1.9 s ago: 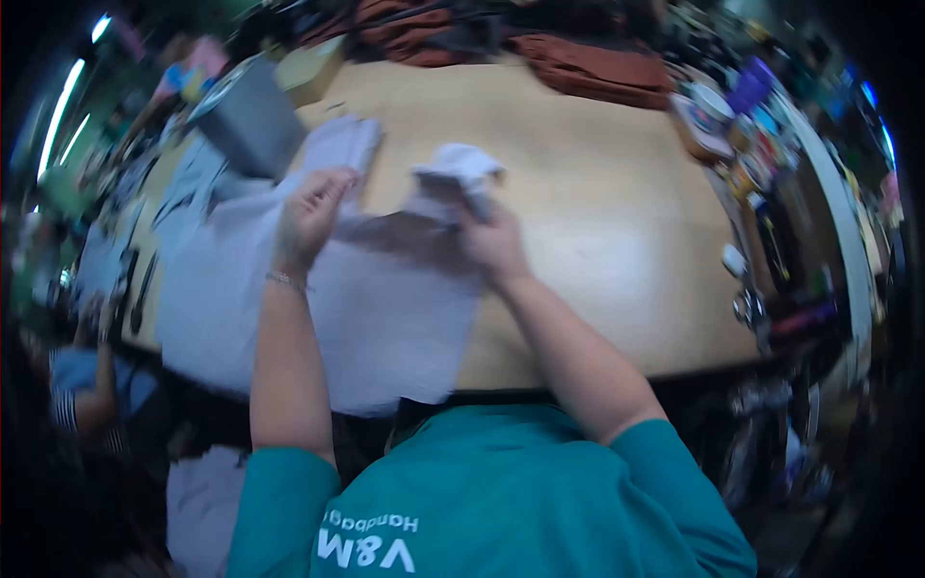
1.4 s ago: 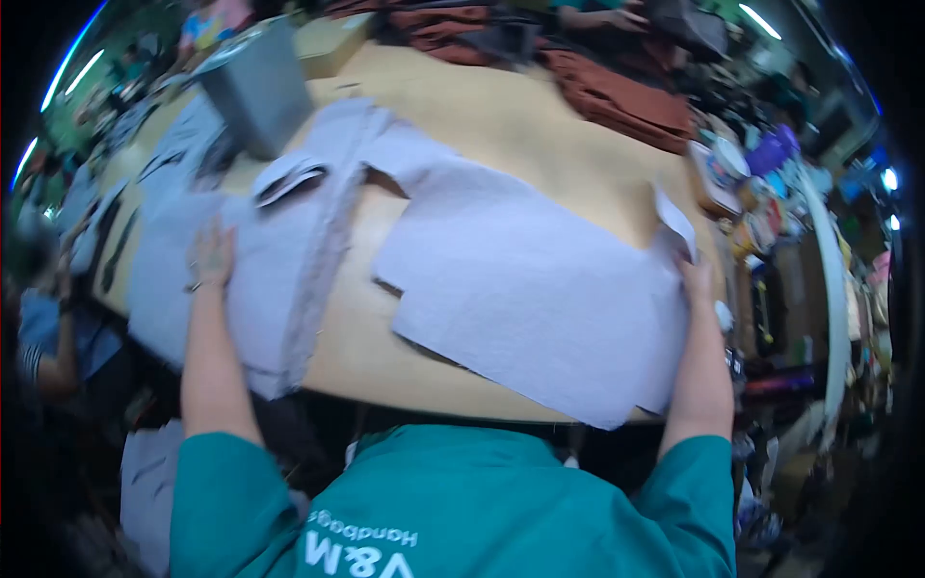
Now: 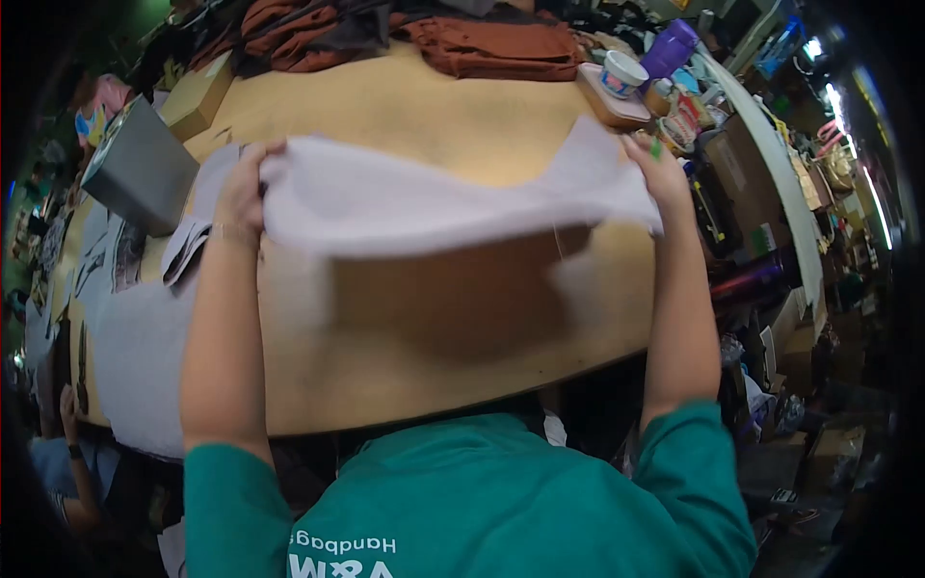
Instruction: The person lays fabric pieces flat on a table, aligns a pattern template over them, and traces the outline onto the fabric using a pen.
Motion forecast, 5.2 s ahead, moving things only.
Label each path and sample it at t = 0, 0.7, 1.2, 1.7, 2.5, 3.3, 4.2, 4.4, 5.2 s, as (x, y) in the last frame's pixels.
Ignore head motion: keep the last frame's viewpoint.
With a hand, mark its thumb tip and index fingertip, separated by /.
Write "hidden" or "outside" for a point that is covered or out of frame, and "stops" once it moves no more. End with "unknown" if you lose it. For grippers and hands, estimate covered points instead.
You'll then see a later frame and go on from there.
lavender fabric piece: (441, 210) (440, 211) (454, 272) (457, 287) (453, 272) (440, 177) stops
cardboard bag pattern template: (773, 166) (773, 166) (773, 166) (773, 166) (773, 166) (773, 175) (498, 283) (458, 291) (447, 279)
green pen: (655, 149) (641, 210) (633, 255) (631, 256) (609, 331) hidden (747, 292) (642, 249) (610, 215)
left hand: (279, 139)/(293, 143) (278, 263)/(270, 238) (313, 159)/(296, 180) (318, 100)/(304, 85) (296, 220)/(280, 198) (482, 351)/(476, 296) (280, 258)/(299, 219) (300, 267)/(293, 243) (323, 236)/(298, 213)
right hand: (624, 144)/(626, 140) (609, 221)/(620, 201) (609, 270)/(620, 252) (607, 266)/(618, 251) (595, 341)/(611, 311) (825, 300)/(816, 289) (723, 295)/(723, 272) (618, 256)/(616, 242) (588, 226)/(608, 221)

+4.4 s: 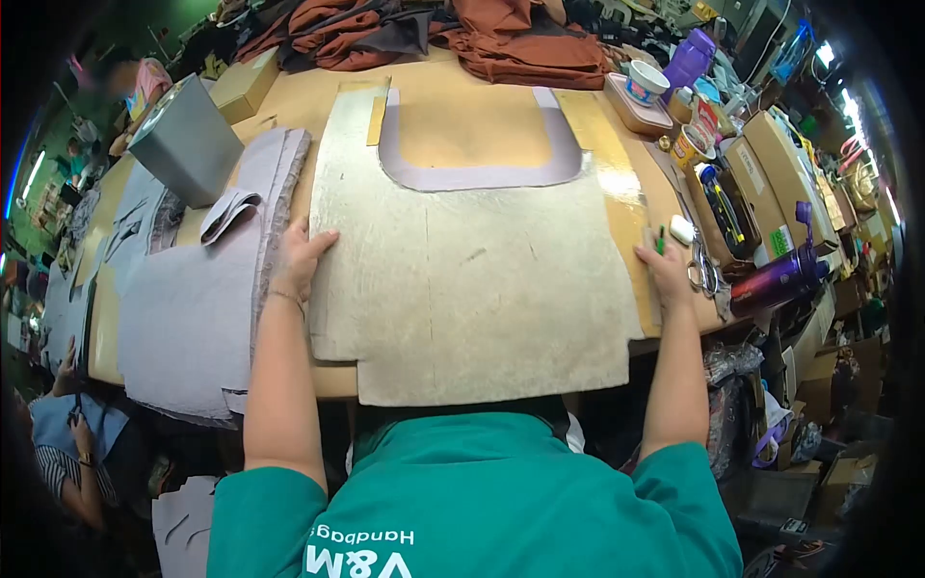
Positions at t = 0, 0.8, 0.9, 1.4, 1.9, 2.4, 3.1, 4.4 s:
cardboard bag pattern template: (484, 282) (478, 267) (482, 269) (482, 265) (474, 268) (474, 260) stops
green pen: (661, 241) (632, 211) (633, 215) stops
left hand: (336, 235)/(331, 214) (359, 213)/(337, 191) (363, 216)/(345, 193) (360, 225)/(354, 203) (361, 226)/(336, 201) (358, 230)/(330, 196) stops
right hand: (638, 246)/(637, 235) (610, 221)/(630, 217) (614, 228)/(630, 218) stops

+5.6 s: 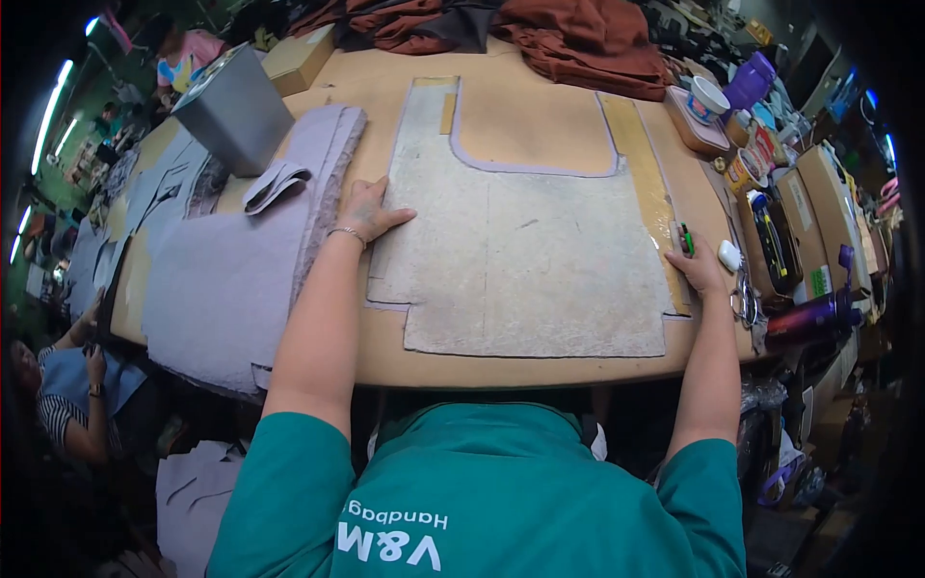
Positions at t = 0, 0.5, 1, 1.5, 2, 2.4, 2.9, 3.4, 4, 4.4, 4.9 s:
green pen: (687, 241) (710, 252) (391, 281) (402, 279) (381, 275) (664, 292) (695, 301) (702, 297) (691, 321) (689, 329) (707, 372)
left hand: (414, 217)/(387, 180) (379, 278)/(382, 211) (375, 290)/(381, 211) (376, 289)/(383, 210) (369, 276)/(383, 210) (384, 277)/(390, 201) (643, 352)/(658, 324) (643, 352)/(656, 322) (640, 349)/(657, 323) (641, 348)/(656, 323) (642, 308)/(653, 287)
right hand: (666, 255)/(679, 232) (715, 233)/(701, 232) (372, 293)/(380, 287) (383, 295)/(394, 288) (364, 290)/(370, 281) (641, 288)/(644, 290) (679, 300)/(683, 303) (685, 302)/(689, 301) (676, 320)/(682, 319) (674, 327)/(679, 328) (704, 371)/(706, 369)

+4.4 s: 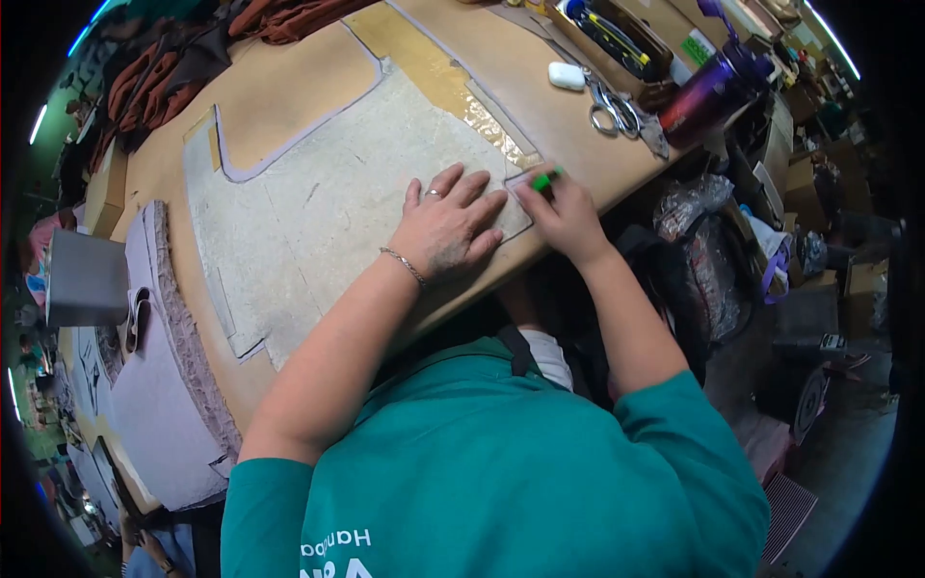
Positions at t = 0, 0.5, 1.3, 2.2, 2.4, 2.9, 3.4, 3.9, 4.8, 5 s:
green pen: (542, 181) (593, 217) (197, 333) (175, 121) (164, 135) (200, 327) (175, 179) (203, 80) (217, 165) (264, 140)
left hand: (494, 235)/(498, 197) (455, 198)/(461, 165) (283, 222)/(249, 197) (276, 216)/(251, 192) (278, 218)/(251, 196) (264, 224)/(244, 202) (279, 218)/(250, 196) (263, 210)/(244, 192) (207, 142)/(203, 132) (208, 141)/(204, 132)
right hand: (520, 190)/(531, 187) (587, 219)/(590, 214) (207, 356)/(207, 337) (175, 136)/(176, 128) (158, 149)/(164, 143) (205, 344)/(207, 328) (175, 195)/(179, 184) (192, 90)/(200, 85) (213, 175)/(212, 167) (259, 153)/(257, 143)

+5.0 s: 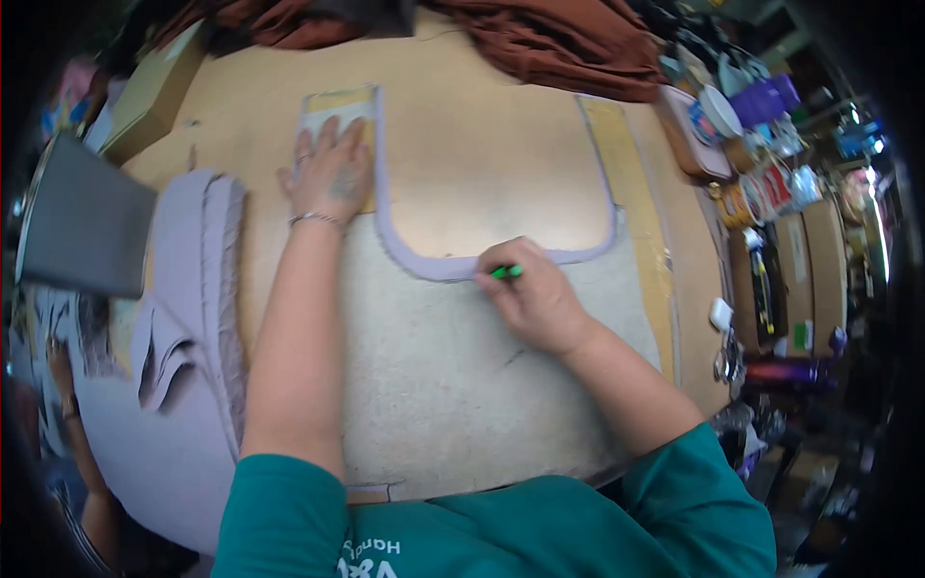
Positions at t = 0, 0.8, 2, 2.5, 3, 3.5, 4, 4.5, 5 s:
green pen: (504, 272) (503, 52) (656, 173) (384, 69) (389, 134) (639, 204) (611, 80) (388, 47) (339, 61)
left hand: (361, 148)/(354, 123) (361, 150)/(354, 125) (359, 155)/(354, 129) (359, 154)/(353, 129) (355, 150)/(350, 124) (360, 149)/(355, 124) (364, 148)/(360, 125) (367, 130)/(352, 105) (362, 129)/(348, 106)
right hand: (484, 280)/(494, 270) (481, 55)/(493, 56) (645, 176)/(650, 170) (366, 68)/(375, 71) (370, 148)/(379, 137) (625, 208)/(631, 206) (605, 74)/(606, 81) (368, 50)/(379, 50) (321, 70)/(330, 63)

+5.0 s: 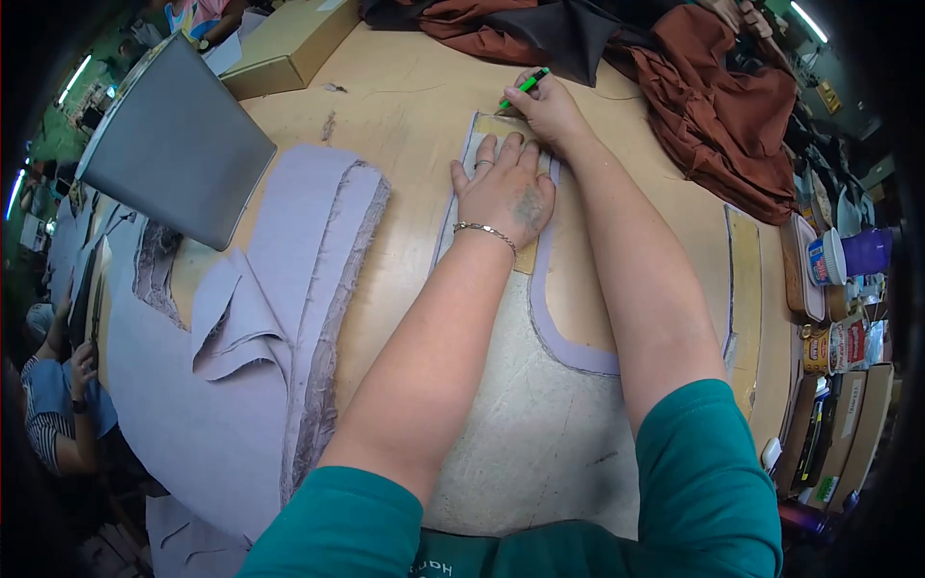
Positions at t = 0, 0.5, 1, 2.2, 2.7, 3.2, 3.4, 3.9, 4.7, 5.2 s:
cardboard bag pattern template: (571, 448) (571, 448) (571, 448) (571, 448) (571, 448) (571, 448) (571, 448) (571, 448) (582, 446) (573, 496)
green pen: (525, 88) (781, 208) (746, 193) (725, 539) (785, 265) (762, 425) (708, 577) (776, 506) (742, 489) outside
left hand: (539, 176)/(527, 143) (558, 181)/(551, 143) (750, 302)/(750, 256) (740, 318)/(746, 255) (748, 323)/(749, 259) (745, 321)/(750, 258) (759, 298)/(755, 245) (379, 427)/(359, 386) (405, 470)/(385, 434) (375, 445)/(378, 423)
right hand: (504, 91)/(513, 86) (775, 201)/(777, 202) (738, 188)/(743, 191) (717, 530)/(728, 526) (782, 258)/(781, 259) (754, 414)/(760, 410) (707, 569)/(711, 568) (770, 505)/(766, 500) (729, 488)/(727, 485) outside/(731, 563)

